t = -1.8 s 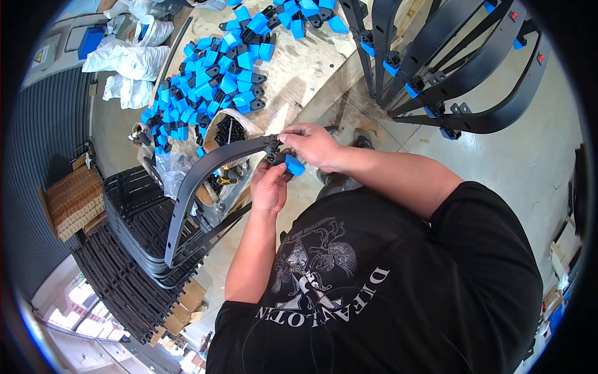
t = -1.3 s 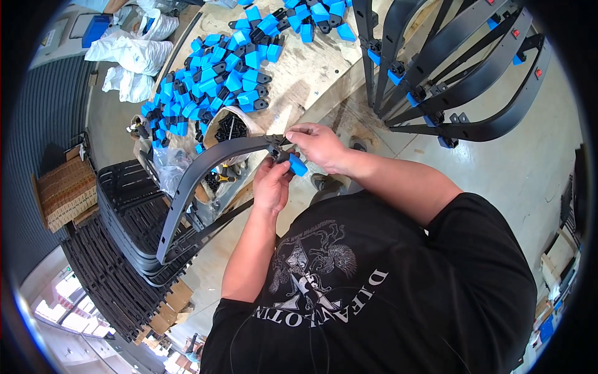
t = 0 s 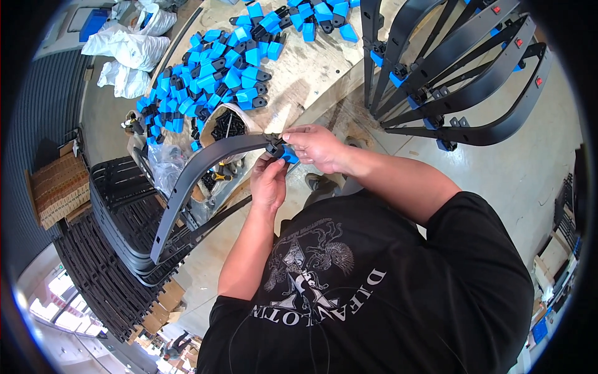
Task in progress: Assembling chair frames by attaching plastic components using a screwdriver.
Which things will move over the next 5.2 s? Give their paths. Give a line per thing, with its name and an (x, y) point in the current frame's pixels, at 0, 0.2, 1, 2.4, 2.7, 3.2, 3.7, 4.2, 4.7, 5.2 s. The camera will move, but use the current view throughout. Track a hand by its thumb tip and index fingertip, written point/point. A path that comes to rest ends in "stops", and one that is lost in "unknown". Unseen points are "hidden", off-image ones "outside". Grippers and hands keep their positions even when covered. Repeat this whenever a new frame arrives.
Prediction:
black U-shaped chair frame: (183, 185) (183, 185) (184, 185) (184, 185) (183, 186) (184, 185) (183, 184) (199, 162) (209, 158) (181, 194)
left hand: (281, 160)/(276, 149) (281, 158)/(278, 148) (282, 160)/(280, 150) (278, 159)/(274, 154) (280, 158)/(277, 153) (279, 158)/(278, 153) (278, 158)/(275, 150) (223, 186)/(191, 172) (219, 176)/(188, 154) (232, 215)/(244, 217)
right hand: (284, 136)/(281, 139) (285, 135)/(281, 139) (281, 139)/(282, 145) (273, 137)/(283, 144) (275, 139)/(282, 138) (283, 143)/(281, 138) (275, 142)/(282, 142) (277, 136)/(285, 141) (278, 131)/(291, 145) (277, 150)/(286, 163)

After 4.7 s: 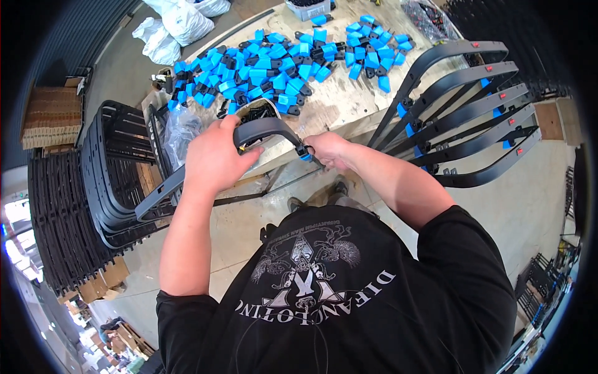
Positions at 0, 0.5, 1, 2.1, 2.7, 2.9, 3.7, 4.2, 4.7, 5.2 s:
black U-shaped chair frame: (238, 137) (197, 159) (197, 159) (197, 159) (197, 159) (197, 159) (214, 136) (217, 140) (216, 142) (219, 138)
flat dark metal bar: hidden hidden hidden hidden (241, 236) (290, 205) (334, 148) (315, 143) (306, 146) (307, 143)
handful of black bolts: hidden (322, 168) (234, 216) hidden hidden hidden hidden hidden hidden hidden
left hand: (255, 150)/(234, 120) (251, 190)/(259, 196) (228, 193)/(240, 189) (193, 164)/(194, 167) (237, 249)/(240, 259) (282, 244)/(283, 244) (207, 112)/(198, 124) (207, 119)/(200, 127) stops
right hand: (303, 138)/(311, 154) (309, 149)/(312, 163) (217, 232)/(222, 222) (337, 218)/(345, 221) (324, 210)/(328, 208) (298, 219)/(296, 223) (339, 161)/(339, 164) (317, 161)/(318, 168) (322, 154)/(324, 161) (336, 146)/(331, 156)

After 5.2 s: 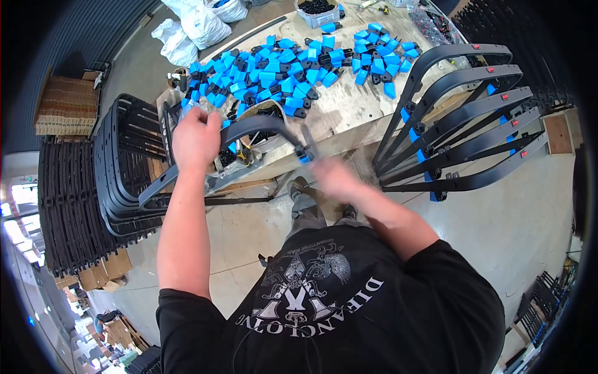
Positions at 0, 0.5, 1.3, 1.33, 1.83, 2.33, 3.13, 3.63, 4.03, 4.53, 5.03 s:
flat dark metal bar: (310, 145) (374, 131) (329, 146) (333, 144) (327, 154) (325, 136) (366, 132) (371, 130) (374, 129) (300, 160) (296, 152)
left hand: (213, 115)/(207, 122) (211, 116)/(205, 122) (207, 116)/(202, 124) (206, 119)/(201, 127) (207, 120)/(202, 127) (206, 122)/(200, 130) stops
right hand: (338, 149)/(334, 158) (347, 141)/(346, 150) (333, 164)/(337, 171) (341, 161)/(347, 167) (332, 169)/(336, 176) (326, 157)/(328, 161) (353, 141)/(351, 150) (320, 163)/(325, 167) (354, 138)/(350, 144) (310, 173)/(314, 180) (302, 172)/(307, 175)

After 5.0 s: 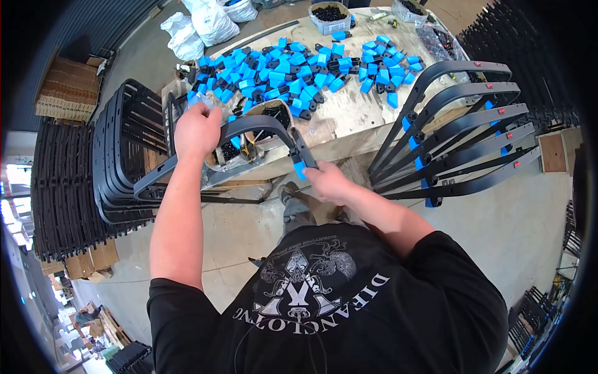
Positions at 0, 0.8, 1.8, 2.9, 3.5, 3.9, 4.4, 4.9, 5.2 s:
black U-shaped chair frame: (226, 131) (226, 130) (204, 150) (204, 150) (204, 150) (209, 150) stops
flat dark metal bar: (303, 150) (340, 116) stops
handful of black bolts: hidden hidden (259, 194) (282, 178) hidden hidden hidden hidden hidden
left hand: (214, 111)/(207, 119) (210, 109)/(204, 116) (242, 166)/(277, 172) (283, 172)/(285, 179) (287, 157)/(288, 165) (288, 151)/(293, 163) (290, 160)/(290, 164) (284, 156)/(284, 163) (286, 154)/(287, 160)
right hand: (305, 170)/(309, 174) (350, 194)/(351, 198) (262, 205)/(260, 190) (290, 178)/(292, 172) (303, 158)/(308, 153) stops

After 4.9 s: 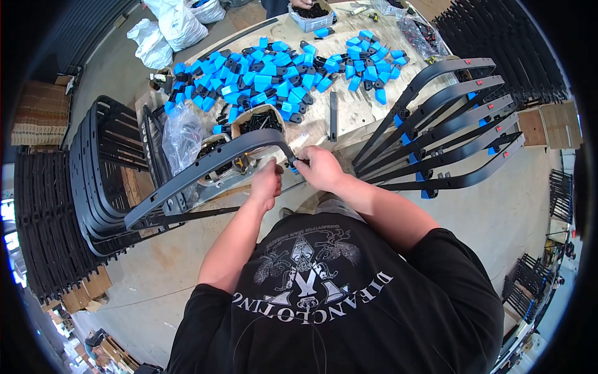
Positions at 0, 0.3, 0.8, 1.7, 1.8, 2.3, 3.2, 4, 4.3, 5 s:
blue and black plastic connector: hidden hidden hidden hidden (223, 165) (279, 214) (181, 253) (181, 252) (186, 245) (183, 228)
handful of black bolts: hidden hidden hidden hidden hidden hidden (181, 244) (183, 246) (179, 241) (172, 224)
left hand: (280, 163)/(281, 170) (282, 162)/(284, 168) (283, 162)/(286, 171) (221, 138)/(218, 141) (216, 158)/(221, 164) (269, 220)/(268, 221) (179, 241)/(176, 238) (182, 247)/(186, 244) (178, 245)/(181, 241) (169, 225)/(174, 226)
right hand: (298, 165)/(304, 163) (298, 164)/(305, 163) (298, 163)/(304, 161) (373, 236)/(376, 234) (368, 224)/(371, 224) (272, 231)/(272, 222) (183, 263)/(180, 256) (179, 258)/(176, 250) (181, 251)/(181, 243) (179, 233)/(181, 222)

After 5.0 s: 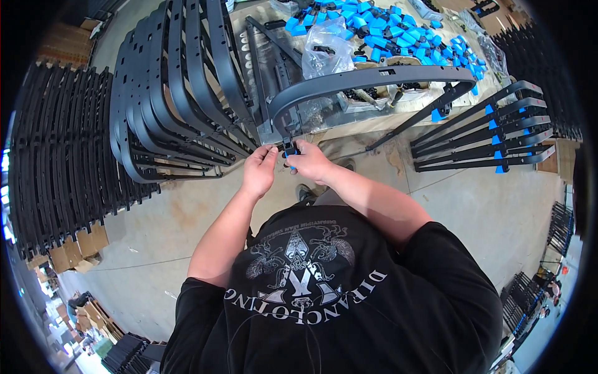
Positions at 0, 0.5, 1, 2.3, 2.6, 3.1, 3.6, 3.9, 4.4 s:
handful of black bolts: (278, 148) hidden hidden (300, 169) hidden hidden hidden hidden hidden
left hand: (273, 148)/(277, 151) (273, 139)/(273, 158) (274, 139)/(280, 151) (272, 154)/(293, 156) (282, 148)/(278, 151) stops
right hand: (288, 160)/(286, 149) (288, 159)/(286, 152) (285, 160)/(290, 152) (300, 175)/(298, 164) (301, 148)/(297, 145) (296, 140)/(291, 138) (294, 140)/(293, 142) (292, 134)/(295, 145) (290, 134)/(293, 140)

